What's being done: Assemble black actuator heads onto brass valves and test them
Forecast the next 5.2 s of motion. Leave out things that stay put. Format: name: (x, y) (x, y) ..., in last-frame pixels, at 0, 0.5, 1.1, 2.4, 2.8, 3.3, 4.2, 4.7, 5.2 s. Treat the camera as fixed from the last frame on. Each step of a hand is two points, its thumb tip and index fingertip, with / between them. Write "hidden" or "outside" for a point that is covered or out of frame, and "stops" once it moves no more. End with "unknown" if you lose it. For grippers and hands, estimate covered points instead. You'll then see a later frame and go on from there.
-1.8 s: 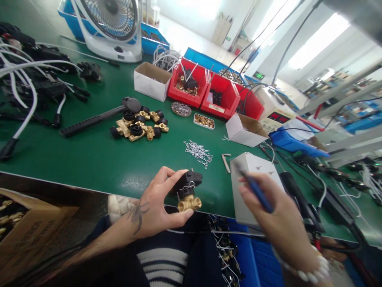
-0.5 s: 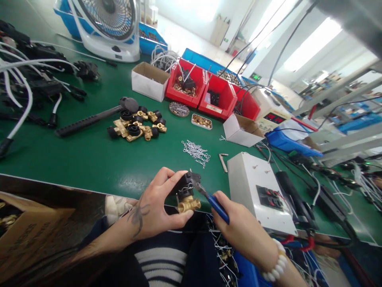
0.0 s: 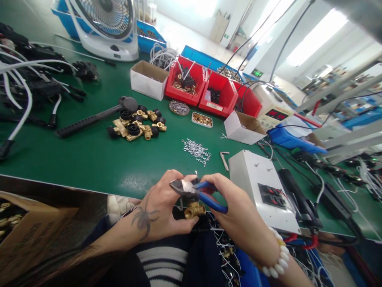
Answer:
blue-handled cutting pliers: (200, 194) (192, 219) (330, 204) (228, 194) (273, 186) (235, 194) (242, 196) (183, 218) (223, 200)
left hand: (192, 212)/(198, 179) (193, 214)/(197, 176) (188, 210)/(193, 172) (188, 209)/(192, 172) (188, 209)/(194, 173) (189, 210)/(195, 174) (190, 209)/(190, 175) (192, 216)/(191, 188) (191, 209)/(186, 189)
right hand: (204, 192)/(198, 190) (208, 193)/(200, 193) (253, 189)/(257, 186) (230, 193)/(227, 191) (243, 186)/(243, 184) (236, 194)/(231, 192) (218, 192)/(217, 191) (203, 196)/(190, 197) (232, 194)/(227, 194)

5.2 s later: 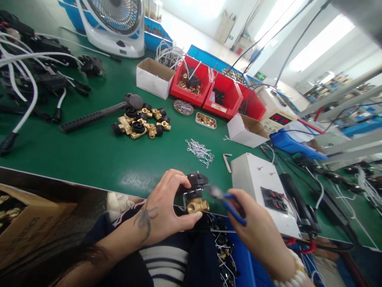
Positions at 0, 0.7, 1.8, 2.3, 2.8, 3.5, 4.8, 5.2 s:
blue-handled cutting pliers: (227, 203) (222, 205) (217, 211) (280, 208) (220, 205) (221, 205) (217, 204) (205, 219)
left hand: (195, 210)/(191, 190) (194, 210)/(191, 197) (194, 212)/(191, 199) (193, 211)/(190, 198) (193, 212)/(189, 199) (193, 212)/(188, 199) (193, 211)/(189, 198) (198, 212)/(191, 194)
right hand: (236, 198)/(232, 197) (239, 203)/(232, 203) (238, 205)/(230, 204) (245, 201)/(239, 198) (239, 204)/(232, 204) (241, 203)/(232, 203) (232, 202)/(225, 203) (204, 211)/(194, 191)

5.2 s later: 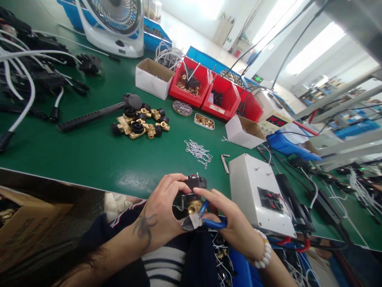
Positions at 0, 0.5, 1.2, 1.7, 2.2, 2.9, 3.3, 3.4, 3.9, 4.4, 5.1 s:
brass valve with black actuator head: (194, 194) (193, 193) (194, 193) (193, 194) (192, 194) (193, 193) (194, 193) (193, 193) (193, 193) (193, 191) (212, 203)
blue-handled cutting pliers: (203, 218) (251, 204) (256, 209) (223, 201) (223, 202) (234, 202) (247, 204) (213, 200) (229, 200) (209, 201) hidden
left hand: (196, 212)/(190, 194) (191, 208)/(187, 195) (191, 208)/(186, 195) (191, 208)/(186, 195) (191, 207)/(186, 196) (191, 208)/(185, 196) (191, 208)/(185, 196) (191, 208)/(184, 196) (191, 207)/(185, 195) (191, 207)/(184, 195) (211, 221)/(211, 203)
right hand: (202, 211)/(192, 191) (227, 198)/(223, 193) (240, 198)/(236, 196) (234, 200)/(227, 198) (233, 198)/(226, 195) (234, 198)/(227, 195) (234, 196)/(227, 193) (232, 199)/(223, 195) (230, 196)/(223, 193) (221, 200)/(215, 196) (226, 205)/(225, 177)

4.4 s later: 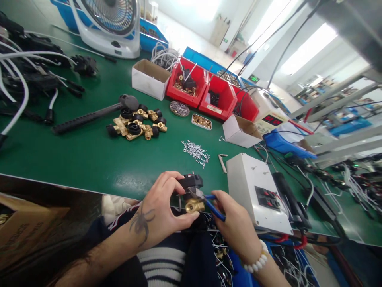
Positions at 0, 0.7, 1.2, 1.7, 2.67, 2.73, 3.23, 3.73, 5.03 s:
brass valve with black actuator head: (192, 192) (210, 203) (231, 212) (216, 204) (215, 213) (215, 213) (213, 212) (211, 210) (214, 207)
blue-handled cutting pliers: (207, 202) hidden hidden hidden (218, 192) stops
left hand: (190, 208)/(183, 196) (210, 221)/(209, 203) (221, 212)/(224, 217) (218, 203)/(210, 185) (213, 196)/(215, 192) (215, 195)/(216, 193) unknown
right hand: (220, 200)/(213, 197) (224, 206)/(224, 177) (237, 217)/(242, 192) (237, 202)/(233, 181) (257, 159)/(254, 167) (255, 160)/(254, 167) (258, 162)/(253, 168) (257, 163)/(253, 168) (254, 164)/(252, 166)

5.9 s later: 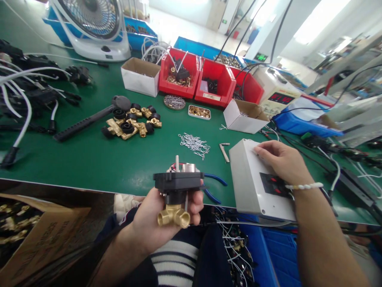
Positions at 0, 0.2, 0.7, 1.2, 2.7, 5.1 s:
brass valve with black actuator head: (177, 191) (171, 192) (169, 198) (190, 196) (181, 179) (192, 182)
left hand: (184, 175)/(201, 181) (181, 180)/(199, 182) (170, 173)/(201, 185) (190, 210)/(178, 165) (193, 184)/(187, 170) (203, 188)/(196, 172)
right hand: (254, 148)/(256, 151) (253, 148)/(257, 151) (254, 150)/(257, 150) (325, 181)/(321, 183) unknown

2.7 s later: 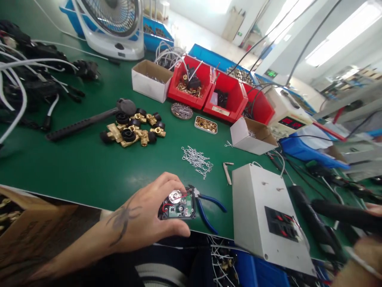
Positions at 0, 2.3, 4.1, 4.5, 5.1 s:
brass valve with black actuator head: (178, 206) (190, 209) (192, 211) (183, 213) (180, 215)
black electric screwdriver: hidden hidden hidden (216, 162) (216, 142)
left hand: (191, 215)/(186, 195) (201, 218)/(196, 199) (201, 229)/(197, 200) (184, 221)/(188, 205) (183, 222)/(182, 208)

